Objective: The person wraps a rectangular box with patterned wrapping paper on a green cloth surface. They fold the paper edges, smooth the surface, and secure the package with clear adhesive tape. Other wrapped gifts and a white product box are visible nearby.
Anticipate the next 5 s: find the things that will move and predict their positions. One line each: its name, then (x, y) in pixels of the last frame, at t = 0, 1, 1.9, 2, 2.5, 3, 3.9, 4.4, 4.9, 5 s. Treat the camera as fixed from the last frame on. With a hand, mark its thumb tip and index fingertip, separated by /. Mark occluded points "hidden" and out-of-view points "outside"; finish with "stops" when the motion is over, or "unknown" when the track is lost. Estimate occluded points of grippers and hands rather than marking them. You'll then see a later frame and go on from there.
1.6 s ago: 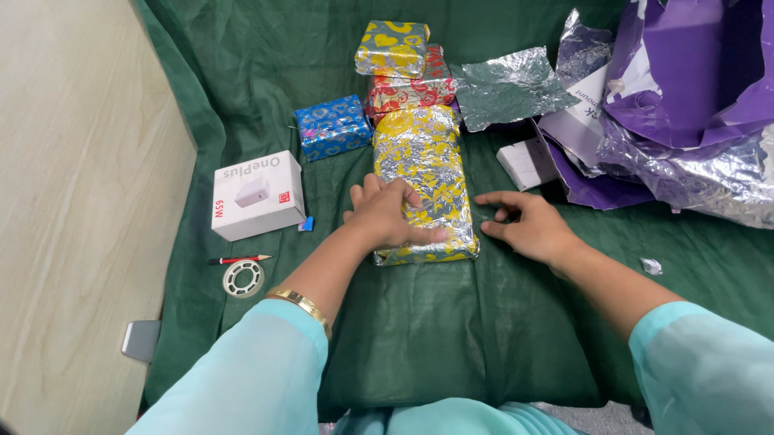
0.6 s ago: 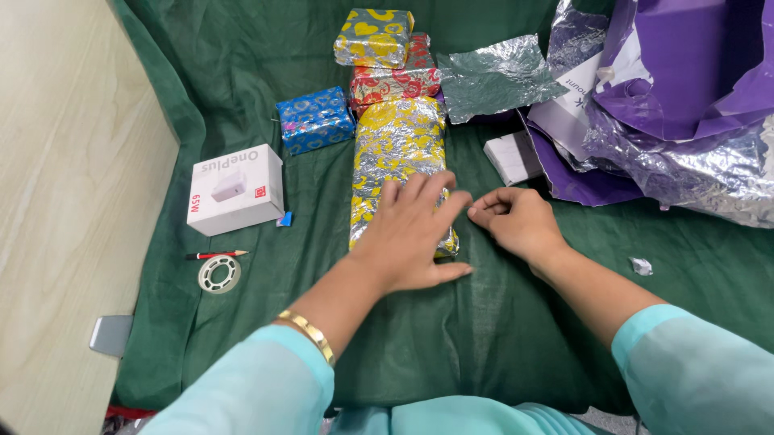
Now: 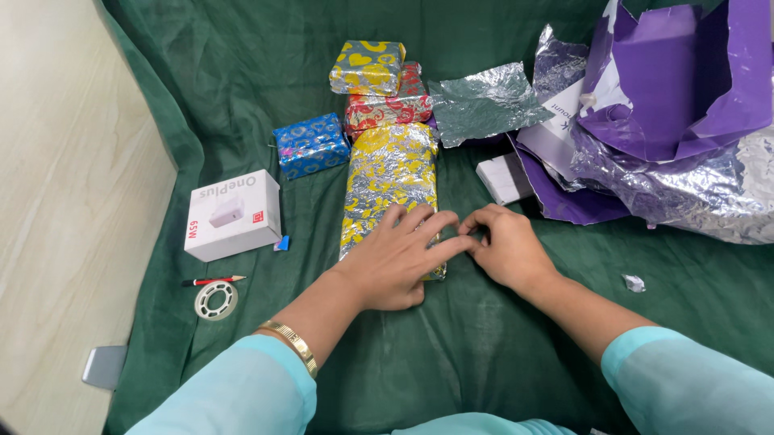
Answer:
long box wrapped in yellow floral foil: (391, 199) (401, 169) (398, 171) (400, 173) (393, 172) (396, 185) (391, 188) (398, 198) stops
left hand: (417, 284)/(472, 244) (426, 209)/(449, 163) (428, 230)/(447, 192) (428, 231)/(447, 193) (423, 229)/(440, 191) (386, 203)/(343, 184) (419, 256)/(384, 210) (391, 248)/(344, 187) (336, 214)/(324, 209) (355, 231)/(338, 215)
right hand: (463, 244)/(465, 230) (457, 210)/(462, 203) (464, 187)/(442, 214) (460, 186)/(441, 211) (451, 190)/(433, 208) (455, 202)/(440, 218) (441, 219)/(432, 224) (458, 229)/(445, 230) (460, 200)/(496, 174) (429, 219)/(468, 165)

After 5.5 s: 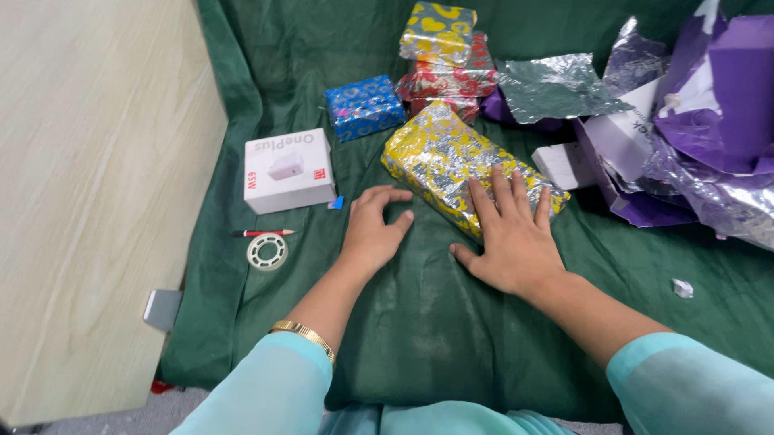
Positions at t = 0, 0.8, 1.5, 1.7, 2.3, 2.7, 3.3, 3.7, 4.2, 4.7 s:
roll of clear tape: (267, 251) (286, 243) (352, 190) (397, 174) (473, 132) (476, 149) (501, 141) (500, 147) (490, 154) (484, 131)
short red pencil: (262, 233) (291, 225) (366, 169) (402, 157) (529, 178) (505, 163) (524, 171) (526, 177) (517, 181) (515, 158)
white OnePlus charger box: (289, 170) (289, 170) (289, 170) (289, 170) (289, 170) (289, 170) (291, 156) (291, 133) (395, 218) (398, 212)
left hand: (409, 213)/(407, 193) (306, 243)/(284, 222) (379, 175)/(370, 167) (421, 159)/(406, 136) (466, 101)/(462, 111) (476, 119)/(458, 123) (357, 182)/(316, 134) (338, 147)/(257, 113) (397, 266)/(387, 201) (446, 122)/(443, 135)
right hand: (455, 250)/(472, 176) (329, 240)/(308, 212) (384, 169)/(372, 153) (424, 142)/(408, 131) (528, 112)/(517, 105) (475, 152)/(459, 157) (487, 158)/(471, 160) (487, 164)/(473, 164) (480, 164)/(471, 163) (466, 152)/(479, 118)

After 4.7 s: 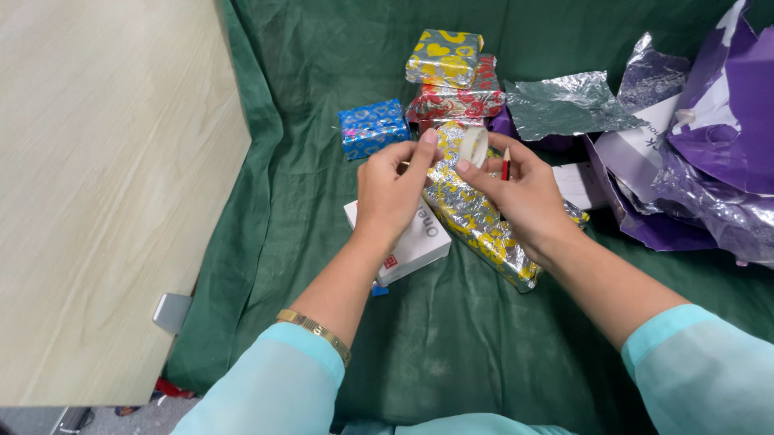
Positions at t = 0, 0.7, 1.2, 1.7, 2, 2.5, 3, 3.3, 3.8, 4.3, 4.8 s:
roll of clear tape: (473, 146) (462, 154) (441, 141) (422, 137) (416, 135) (407, 129) (421, 124) (429, 89) (435, 85) (441, 69) (426, 60)
short red pencil: (505, 173) (511, 159) (483, 152) (474, 141) (469, 149) (460, 145) (472, 134) (486, 101) (492, 96) (484, 103) (476, 110)
left hand: (442, 141)/(441, 154) (445, 132)/(456, 137) (434, 126)/(437, 138) (422, 112)/(423, 130) (415, 112)/(415, 123) (392, 89)/(404, 103) (415, 104)/(427, 108) (399, 80)/(418, 83) (405, 60)/(424, 74) (425, 67)/(421, 39) (395, 53)/(421, 40)
right hand: (462, 169)/(475, 138) (469, 148)/(472, 139) (435, 142)/(443, 133) (432, 127)/(430, 128) (440, 130)/(434, 134) (435, 119)/(423, 114) (437, 107)/(431, 114) (456, 61)/(439, 77) (459, 61)/(447, 88) (465, 79)/(458, 104) (455, 60)/(440, 61)

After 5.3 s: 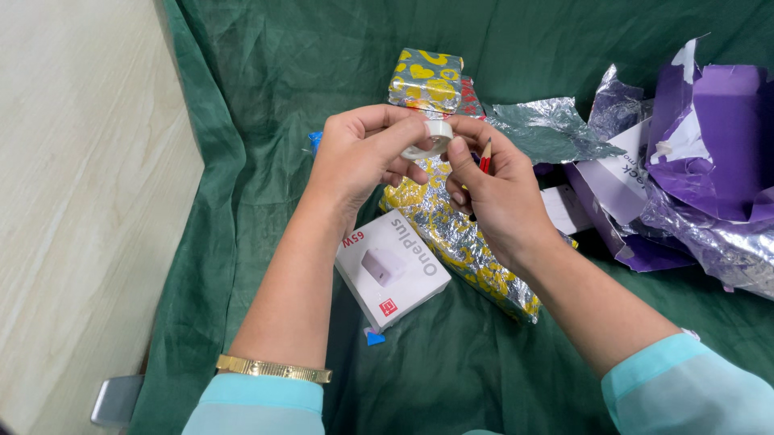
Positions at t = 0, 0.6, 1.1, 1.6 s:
roll of clear tape: (429, 138) (438, 139) (436, 167) (432, 172)
short red pencil: (484, 168) (504, 151) (506, 170) (499, 175)
left hand: (421, 122)/(428, 129) (428, 143)/(438, 129) (434, 167)/(443, 155) (440, 167)/(451, 152)
right hand: (454, 140)/(441, 128) (459, 134)/(446, 121) (455, 162)/(449, 158) (450, 170)/(448, 167)

